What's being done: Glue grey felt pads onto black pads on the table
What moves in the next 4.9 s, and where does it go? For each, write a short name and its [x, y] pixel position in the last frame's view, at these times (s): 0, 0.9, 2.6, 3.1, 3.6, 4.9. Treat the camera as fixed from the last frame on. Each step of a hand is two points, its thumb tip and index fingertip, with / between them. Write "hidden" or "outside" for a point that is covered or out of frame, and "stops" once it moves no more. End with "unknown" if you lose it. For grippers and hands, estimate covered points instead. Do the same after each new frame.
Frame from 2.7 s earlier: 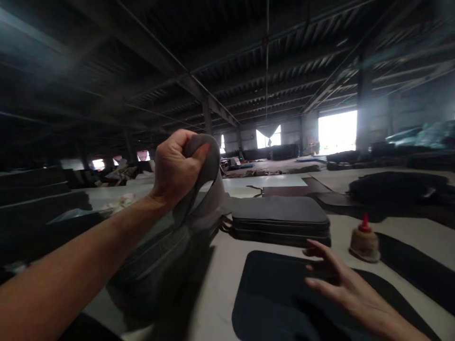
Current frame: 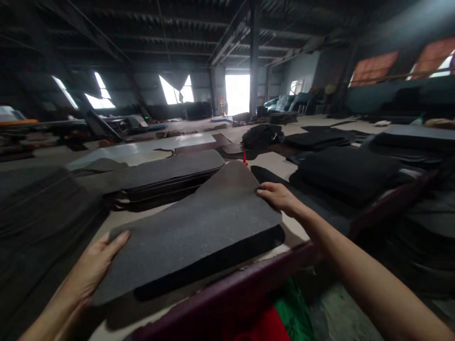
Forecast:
grey felt pad: [196, 230] [206, 240] [219, 236] [221, 234] stops
left hand: [137, 235]/[134, 233] [150, 243]/[146, 244] [154, 243]/[152, 250] [147, 249]/[143, 238] [215, 243]/[216, 234] [217, 239]/[216, 223]
right hand: [257, 192]/[256, 195] [263, 211]/[265, 213] unknown

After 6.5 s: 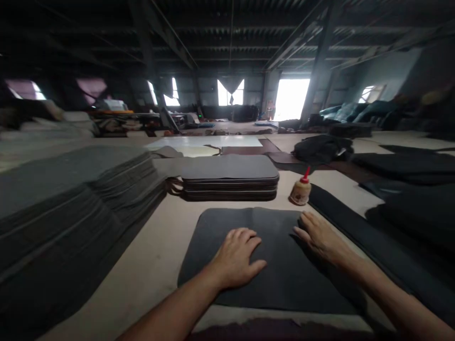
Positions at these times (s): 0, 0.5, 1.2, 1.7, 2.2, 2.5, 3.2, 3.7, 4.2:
left hand: [264, 264]/[262, 241] [277, 258]/[273, 239] [205, 233]/[195, 220] [272, 243]/[271, 226] [259, 231]/[253, 212] [257, 226]/[244, 206] [261, 244]/[264, 227] stops

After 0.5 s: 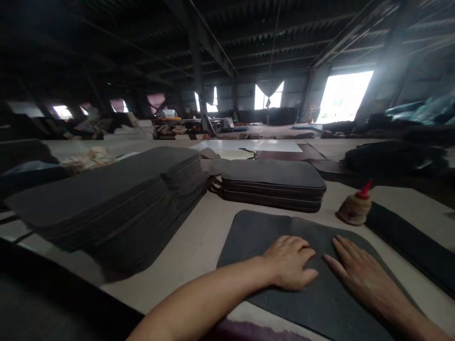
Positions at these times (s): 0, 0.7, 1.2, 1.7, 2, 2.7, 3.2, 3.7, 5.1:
left hand: [321, 278]/[317, 255] [242, 232]/[232, 218] [316, 260]/[314, 241] [299, 243]/[292, 221] [296, 237]/[282, 213] [302, 257]/[305, 239] [302, 257]/[305, 239] [303, 257]/[306, 239] [302, 258]/[300, 232]
right hand: [335, 265]/[325, 253] [330, 263]/[326, 246] [325, 257]/[327, 239] [326, 257]/[332, 241] [332, 245]/[336, 234] [295, 223]/[293, 220] [298, 223]/[295, 222] [294, 220]/[291, 223] [293, 218]/[292, 220]

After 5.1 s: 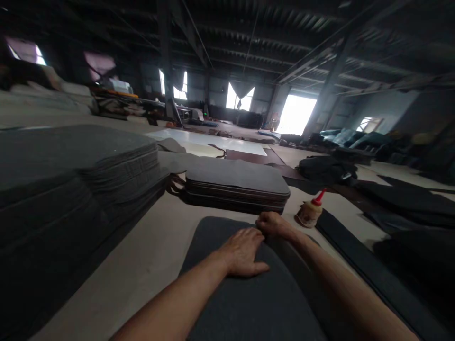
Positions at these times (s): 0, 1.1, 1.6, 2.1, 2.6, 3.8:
grey felt pad: [257, 284] [257, 284] [257, 284] [257, 284] [257, 284] [278, 116]
left hand: [270, 271]/[268, 241] [268, 263]/[261, 233] [213, 276]/[212, 246] [208, 277]/[211, 255] [225, 291]/[228, 260] [207, 117]/[210, 123]
right hand: [261, 224]/[259, 226] [296, 252]/[304, 238] [302, 263]/[309, 246] [346, 272]/[340, 273] [309, 275]/[310, 258] [339, 140]/[330, 146]

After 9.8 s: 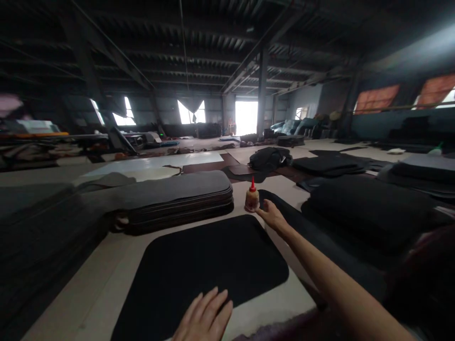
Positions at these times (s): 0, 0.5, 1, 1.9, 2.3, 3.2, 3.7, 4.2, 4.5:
glue bottle with red nozzle: [252, 199] [251, 195] [225, 230] [175, 288] [174, 290] [163, 253] [166, 240] [165, 245] [167, 232]
right hand: [256, 208]/[262, 199] [246, 201]/[254, 195] [226, 245]/[229, 226] [166, 293]/[172, 271] [163, 297]/[166, 278] [160, 257]/[158, 248] [158, 245]/[160, 235] [162, 247]/[159, 238] [164, 234]/[163, 227]

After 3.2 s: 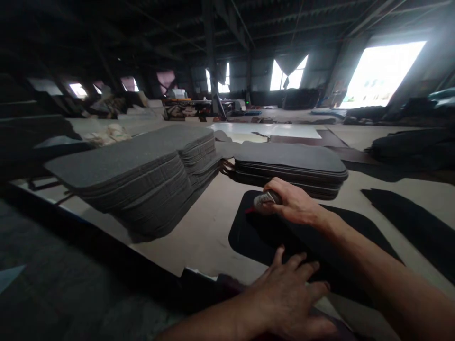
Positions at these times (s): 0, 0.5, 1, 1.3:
glue bottle with red nozzle: [264, 202] [267, 193] [265, 197] [265, 187]
right hand: [267, 204]/[266, 196] [268, 194]/[268, 186] [267, 197]/[265, 189] [268, 188]/[267, 181]

